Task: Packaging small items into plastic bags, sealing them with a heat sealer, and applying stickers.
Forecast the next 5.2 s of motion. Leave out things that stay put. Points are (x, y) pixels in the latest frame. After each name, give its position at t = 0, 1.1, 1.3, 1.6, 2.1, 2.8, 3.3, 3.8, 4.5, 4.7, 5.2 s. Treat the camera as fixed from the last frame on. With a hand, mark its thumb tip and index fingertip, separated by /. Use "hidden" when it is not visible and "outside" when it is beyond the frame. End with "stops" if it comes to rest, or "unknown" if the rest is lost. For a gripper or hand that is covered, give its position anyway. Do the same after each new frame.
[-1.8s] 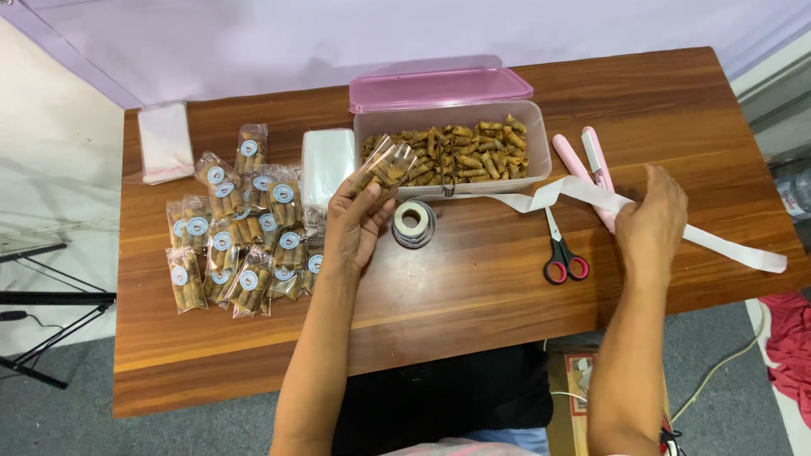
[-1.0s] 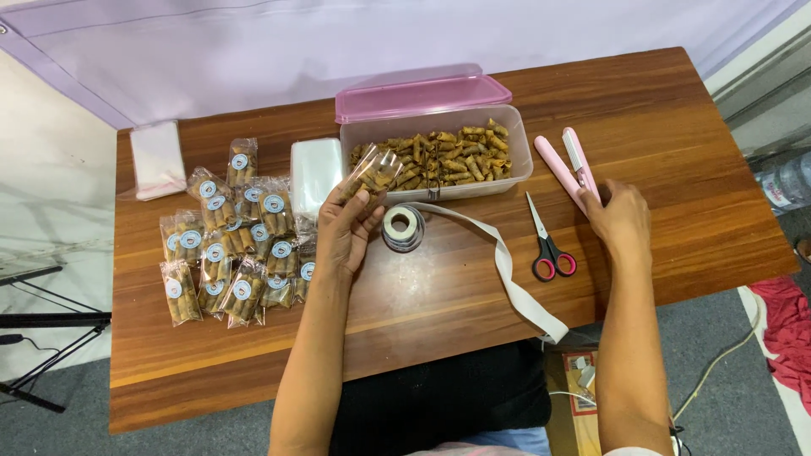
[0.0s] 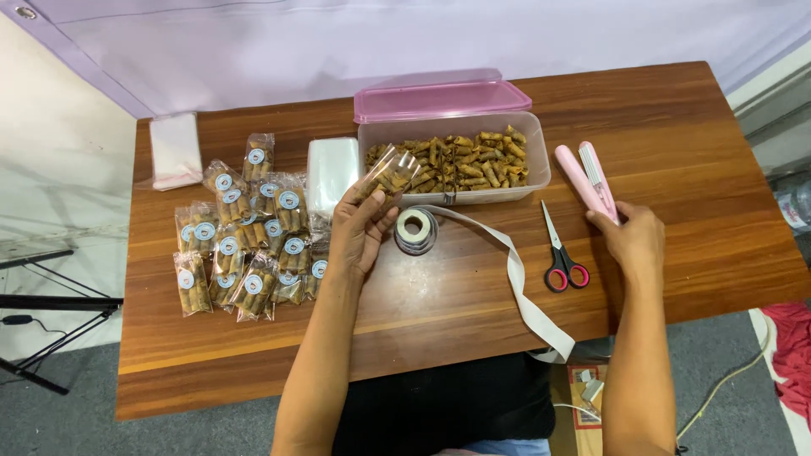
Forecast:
pink heat sealer: (592, 189) (440, 193) (440, 193) (443, 194) (444, 191) (456, 188) (444, 196) (443, 197) (441, 185) (433, 180) (443, 171)
left hand: (383, 196)/(379, 177) (389, 196)/(387, 181) (390, 197)/(387, 182) (390, 197)/(387, 181) (389, 195)/(385, 174) (385, 194)/(383, 173) (387, 195)/(385, 174) (389, 197)/(386, 175) (376, 194)/(374, 162) (367, 192)/(365, 160) (374, 175)/(371, 147)
right hand: (589, 214)/(610, 207) (461, 235)/(469, 201) (462, 232)/(467, 201) (466, 231)/(470, 204) (467, 230)/(468, 209) (472, 228)/(474, 207) (466, 236)/(470, 210) (463, 231)/(465, 208) (454, 221)/(455, 204) (445, 220)/(446, 202) (454, 207)/(451, 188)

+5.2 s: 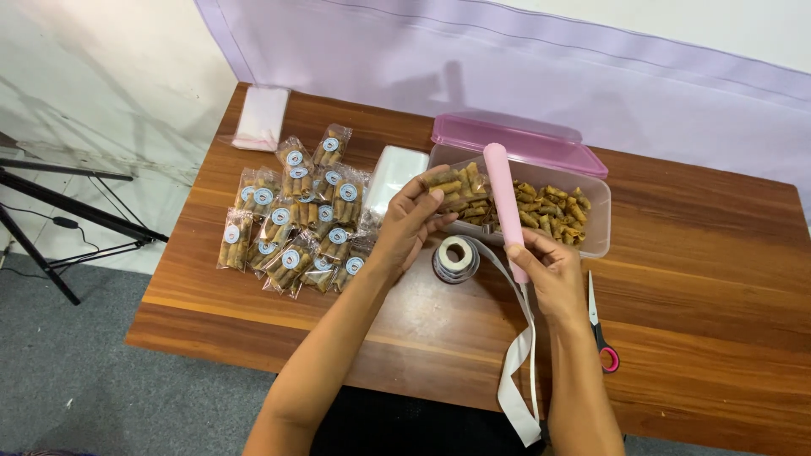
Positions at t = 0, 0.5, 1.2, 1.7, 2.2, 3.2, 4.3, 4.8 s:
left hand: (441, 193)/(444, 166) (444, 197)/(442, 177) (436, 196)/(437, 181) stops

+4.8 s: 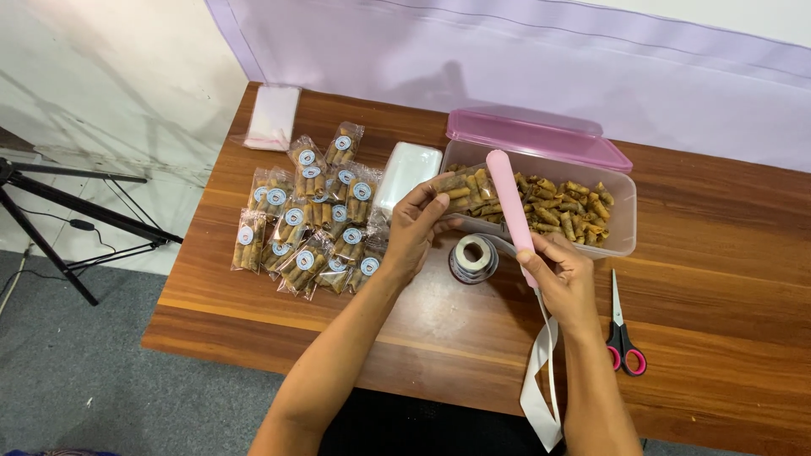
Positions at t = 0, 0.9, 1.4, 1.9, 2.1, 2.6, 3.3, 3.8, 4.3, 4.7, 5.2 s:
clear bag of snack rolls: (466, 189) (466, 192) (465, 194) (467, 194) (465, 196) (467, 206) (517, 284) (523, 304) (526, 320) (521, 320) (517, 320)
pink heat sealer: (513, 215) (516, 213) (505, 216) (511, 216) (509, 218) (518, 225) (621, 274) (682, 284) (675, 294) stops
left hand: (447, 197)/(449, 174) (445, 197)/(446, 174) (447, 194)/(449, 173) (447, 194)/(449, 173) (451, 197)/(450, 173) (459, 204)/(455, 177) (500, 273)/(504, 257) (503, 301)/(503, 286) (510, 319)/(506, 305) (507, 323)/(502, 305) (496, 319)/(488, 304)
right hand: (521, 252)/(523, 235) (516, 250)/(533, 229) (508, 258)/(518, 237) (513, 254)/(522, 234) (514, 256)/(519, 238) (523, 259)/(527, 241) (627, 317)/(633, 289) (667, 301)/(693, 316) (669, 295)/(689, 284) (521, 310)/(528, 290) (559, 290)/(569, 276)

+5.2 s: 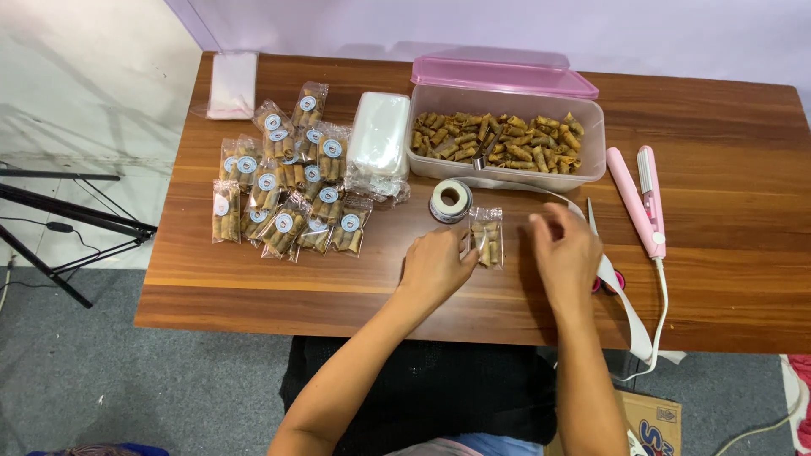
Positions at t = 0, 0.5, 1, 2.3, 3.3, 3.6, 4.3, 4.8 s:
roll of round stickers: (450, 200) (450, 199) (449, 199) (453, 198) (452, 199) (453, 198) (457, 189) (469, 173)
white backing paper strip: (612, 279) (599, 313) (556, 335) (603, 335) (641, 353) (666, 361) stops
round blue sticker: hidden hidden (507, 230) hidden (509, 243) (515, 241) (504, 220) (497, 198)
left hand: (475, 253)/(468, 242) (508, 219)/(508, 209) (515, 232)/(523, 225) (513, 242)/(517, 251) (488, 236)/(518, 237) (496, 238)/(517, 215) (498, 195)/(499, 188) (491, 175)/(490, 160)
right hand: (534, 219)/(543, 204) (531, 237)/(531, 226) (507, 241)/(513, 234) (501, 255)/(502, 265) (590, 271)/(596, 275) (524, 243)/(523, 215) (515, 220)/(525, 204) (505, 195)/(516, 185)

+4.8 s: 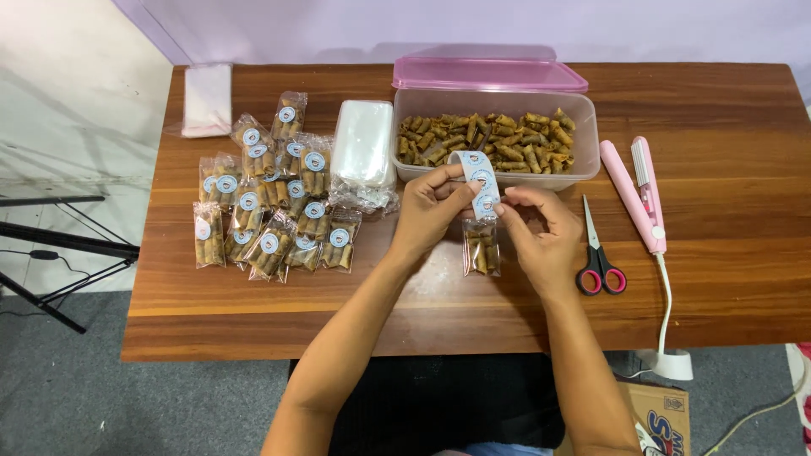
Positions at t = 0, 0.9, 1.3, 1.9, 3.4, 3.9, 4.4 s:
roll of round stickers: (457, 181) (466, 184) (466, 183) (465, 183) (461, 187) (449, 188) (440, 201)
round blue sticker: (488, 206) (487, 201) (485, 205) (482, 208) (482, 207) (494, 206) (543, 188)
left hand: (481, 184)/(479, 167) (487, 192)/(487, 186) (481, 189)/(481, 185) (480, 187)/(479, 180) (483, 190)/(476, 182) (475, 187)/(480, 177) (492, 212)/(513, 190)
right hand: (497, 203)/(508, 192) (489, 209)/(492, 204) (488, 207)/(499, 200) (488, 208)/(495, 197) (489, 210)/(490, 202) (504, 204)/(508, 204) (551, 192)/(556, 193)

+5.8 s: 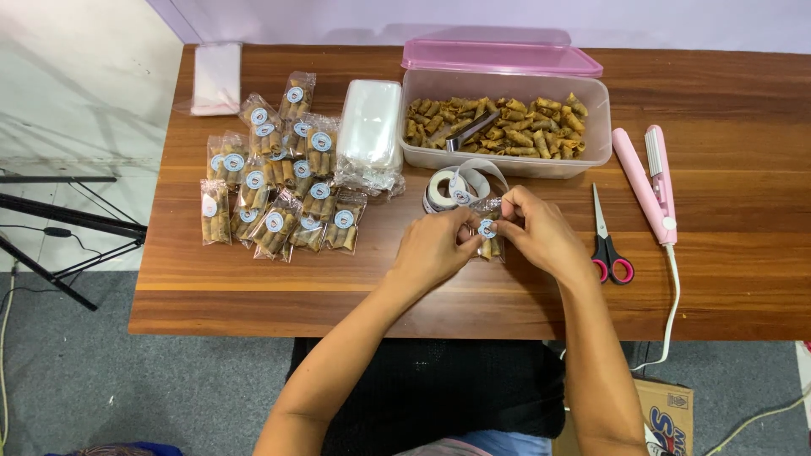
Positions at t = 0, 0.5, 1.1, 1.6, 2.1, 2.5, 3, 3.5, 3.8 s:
clear bag of snack rolls: (489, 234) (488, 235) (493, 237) (504, 178) (483, 161) (486, 172) (487, 176) (489, 169) (486, 166)
round blue sticker: (487, 228) (483, 224) (493, 236) (503, 178) (483, 161) (484, 174) (488, 177) (487, 172) (485, 166)
left hand: (478, 241)/(478, 228) (480, 244)/(480, 234) (480, 251)/(464, 247) (491, 185)/(494, 160) (485, 163)/(484, 146) (488, 171)/(486, 154) (494, 177)/(492, 159) (483, 167)/(485, 149) (475, 163)/(477, 142)
right hand: (497, 225)/(505, 216) (491, 225)/(502, 212) (496, 248)/(504, 233) (501, 187)/(511, 180) (482, 157)/(486, 154) (492, 162)/(502, 142) (499, 162)/(501, 154) (491, 158)/(495, 145) (478, 162)/(481, 157)

